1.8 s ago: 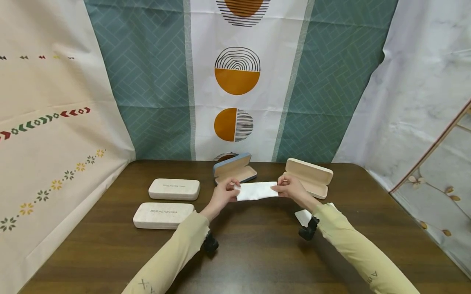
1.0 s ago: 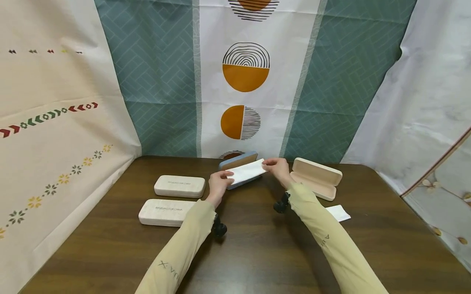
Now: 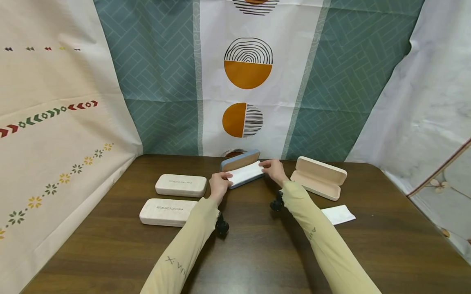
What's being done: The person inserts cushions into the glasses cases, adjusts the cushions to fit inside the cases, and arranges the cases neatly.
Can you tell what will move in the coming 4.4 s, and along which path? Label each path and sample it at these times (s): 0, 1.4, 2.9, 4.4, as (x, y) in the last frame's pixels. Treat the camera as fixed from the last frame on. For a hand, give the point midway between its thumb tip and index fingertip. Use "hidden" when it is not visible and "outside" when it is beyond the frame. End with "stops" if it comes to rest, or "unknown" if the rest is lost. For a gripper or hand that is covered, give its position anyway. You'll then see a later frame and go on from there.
white cloth cushion: (246, 173) (247, 181) stops
blue glasses case: (242, 166) (247, 175) stops
left hand: (230, 180) (226, 180) (229, 163) (229, 170)
right hand: (258, 167) (263, 183) (264, 161) (264, 168)

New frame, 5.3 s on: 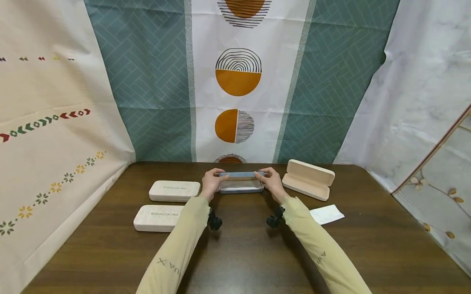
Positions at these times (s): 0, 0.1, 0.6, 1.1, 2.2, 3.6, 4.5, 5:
blue glasses case: (241, 182) (241, 183) (241, 182) (242, 183) (241, 191) (245, 190) stops
left hand: (225, 173) (225, 174) (224, 179) (224, 182) (218, 187) (258, 189) (297, 215) (297, 216)
right hand: (255, 172) (255, 173) (255, 179) (256, 179) (256, 187) (293, 188) (330, 205) (328, 207)

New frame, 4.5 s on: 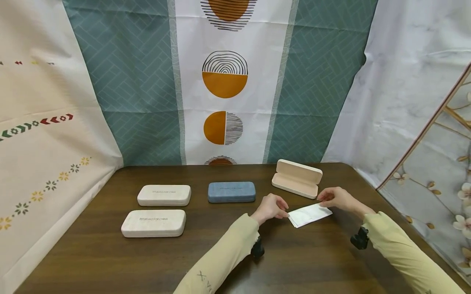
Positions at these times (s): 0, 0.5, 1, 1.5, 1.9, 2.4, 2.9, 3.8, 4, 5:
white cloth cushion: (310, 215) (309, 214) (310, 214) (305, 209) (299, 204) (293, 202) (291, 193) (296, 185) stops
left hand: (286, 213) (286, 214) (288, 217) (286, 210) (278, 199) (275, 197) (273, 192) (277, 182) (276, 182) (273, 178)
right hand: (318, 203) (317, 205) (318, 207) (318, 202) (312, 198) (306, 198) (307, 195) (309, 190) stops

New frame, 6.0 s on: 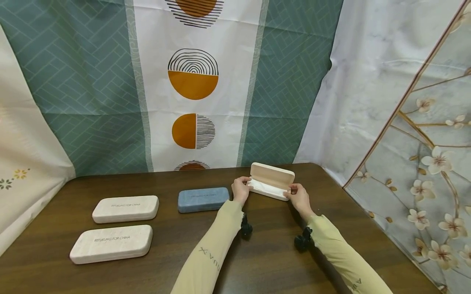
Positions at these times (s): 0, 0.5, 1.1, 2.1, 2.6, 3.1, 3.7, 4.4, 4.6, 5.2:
cream glasses case: (270, 181) (269, 182) (270, 183) (268, 185) (268, 185) (270, 187) (270, 189) stops
left hand: (250, 183) (249, 188) (251, 183) (249, 173) (249, 174) (249, 177) (250, 179) stops
right hand: (286, 190) (286, 188) (289, 181) (285, 172) (284, 173) (285, 177) (284, 180) (284, 177) (284, 180) (283, 183)

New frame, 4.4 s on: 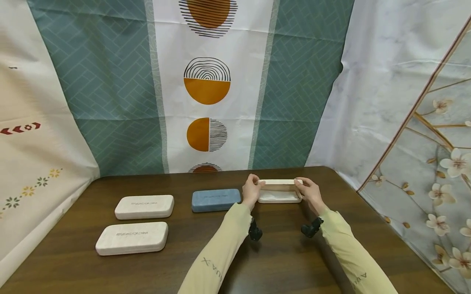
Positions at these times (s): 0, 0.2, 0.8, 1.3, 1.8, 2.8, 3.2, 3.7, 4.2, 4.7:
cream glasses case: (279, 191) (279, 191) (279, 193) (279, 194) (279, 194) (279, 194) (279, 194) (280, 195) (283, 201) (280, 210)
left hand: (260, 182) (261, 181) (262, 183) (261, 183) (261, 184) (261, 186) (261, 188) (262, 193) (264, 198) (259, 206)
right hand: (295, 180) (295, 182) (294, 185) (294, 186) (294, 186) (295, 188) (296, 190) (297, 192) (299, 197) (297, 207)

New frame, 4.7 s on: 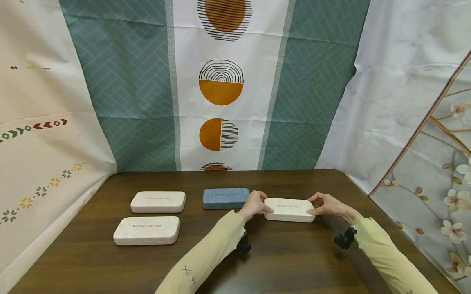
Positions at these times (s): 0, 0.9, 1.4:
cream glasses case: (289, 210) (272, 220) (255, 224)
left hand: (268, 206) (248, 217) (229, 220)
right hand: (307, 208) (292, 218) (276, 219)

